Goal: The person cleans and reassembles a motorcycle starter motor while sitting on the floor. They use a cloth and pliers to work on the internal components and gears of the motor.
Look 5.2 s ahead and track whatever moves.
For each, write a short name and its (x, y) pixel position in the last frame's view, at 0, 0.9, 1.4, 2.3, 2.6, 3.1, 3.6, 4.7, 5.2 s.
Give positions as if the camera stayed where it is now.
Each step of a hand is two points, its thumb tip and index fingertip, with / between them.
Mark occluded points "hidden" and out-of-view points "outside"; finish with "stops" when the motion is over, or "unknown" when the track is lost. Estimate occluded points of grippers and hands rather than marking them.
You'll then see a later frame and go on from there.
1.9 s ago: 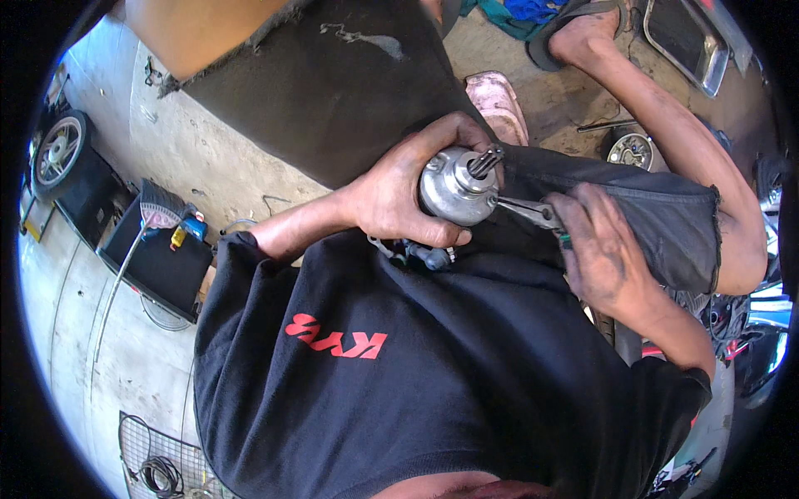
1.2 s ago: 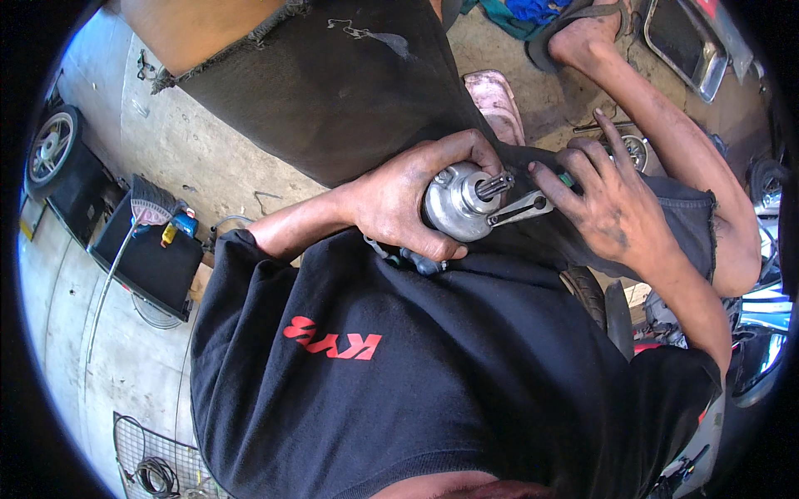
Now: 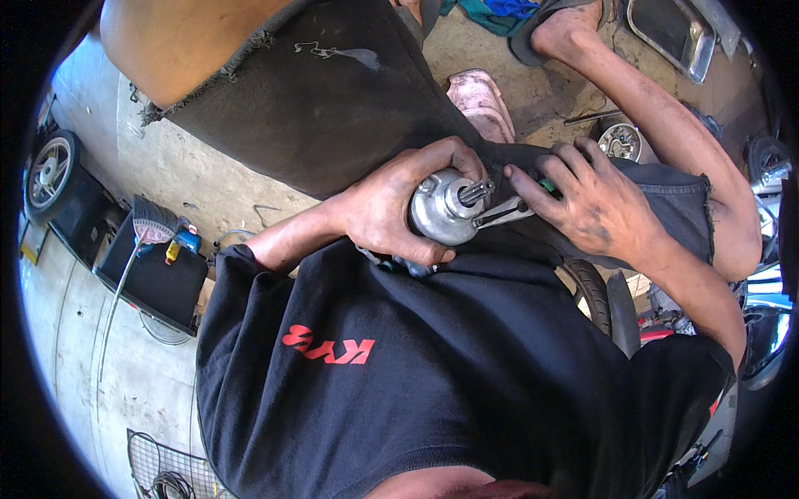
silver starter motor: (444, 210) (436, 217) (438, 216) (437, 230) (434, 231) (438, 236) (434, 218) (427, 213) (421, 227)
green-handled needle-nose pliers: (527, 203) (536, 225) (546, 221) (518, 214) (513, 217) (510, 230) (517, 226) (544, 220) (521, 214)
left hand: (445, 257)/(477, 186) (432, 269)/(467, 196) (436, 269)/(469, 197) (421, 280)/(475, 211) (411, 287)/(483, 207) (415, 285)/(482, 219) (428, 270)/(466, 196) (433, 267)/(455, 185) (418, 281)/(455, 211)
right hand: (550, 204)/(509, 174) (558, 231)/(512, 185) (577, 201)/(514, 174) (539, 187)/(485, 177) (529, 192)/(481, 178) (527, 210)/(490, 195) (536, 224)/(520, 205) (564, 230)/(529, 183) (550, 198)/(503, 172)

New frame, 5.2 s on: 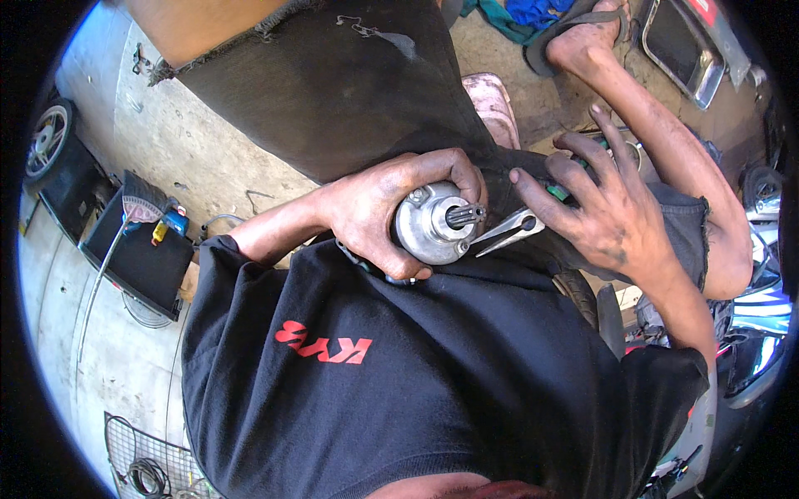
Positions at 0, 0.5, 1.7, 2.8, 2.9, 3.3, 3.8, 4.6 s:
silver starter motor: (433, 225) (430, 230) (451, 217) (456, 244) (454, 244) (464, 245) (539, 155) hidden
green-handled needle-nose pliers: (532, 221) (510, 219) (552, 202) (516, 192) (514, 195) (522, 213) (695, 149) (665, 69)
left hand: (425, 279)/(471, 211) (409, 287)/(470, 222) (442, 272)/(482, 201) (437, 291)/(491, 223) (434, 293)/(488, 225) (442, 293)/(493, 220) (582, 194)/(574, 120) unknown
right hand: (560, 208)/(519, 177) (536, 194)/(498, 174) (573, 193)/(545, 168) (541, 184)/(516, 151) (540, 186)/(516, 156) (545, 221)/(528, 192) (679, 152)/(689, 105) (656, 119)/(681, 62)

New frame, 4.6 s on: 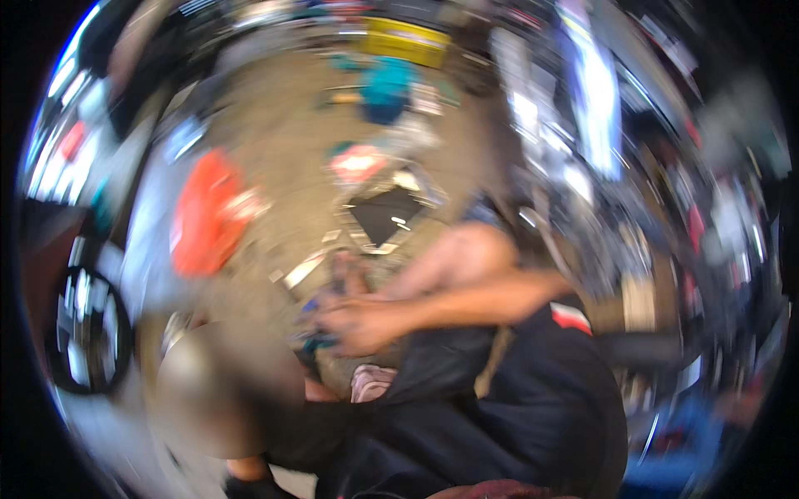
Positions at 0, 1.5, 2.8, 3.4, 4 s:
silver starter motor: hidden (228, 314) (224, 355) (237, 349) (229, 352)
green-handled needle-nose pliers: (315, 339) (302, 225) (262, 263) (248, 267) (238, 284)
left hand: (196, 305)/(202, 280) (236, 317)/(219, 317) (187, 361)/(198, 322) (279, 359)/(219, 324) (263, 350)/(205, 328)
right hand: (341, 352)/(315, 320) (296, 247)/(293, 229) (243, 181)/(229, 145) (235, 159)/(195, 159) (203, 179)/(168, 194)

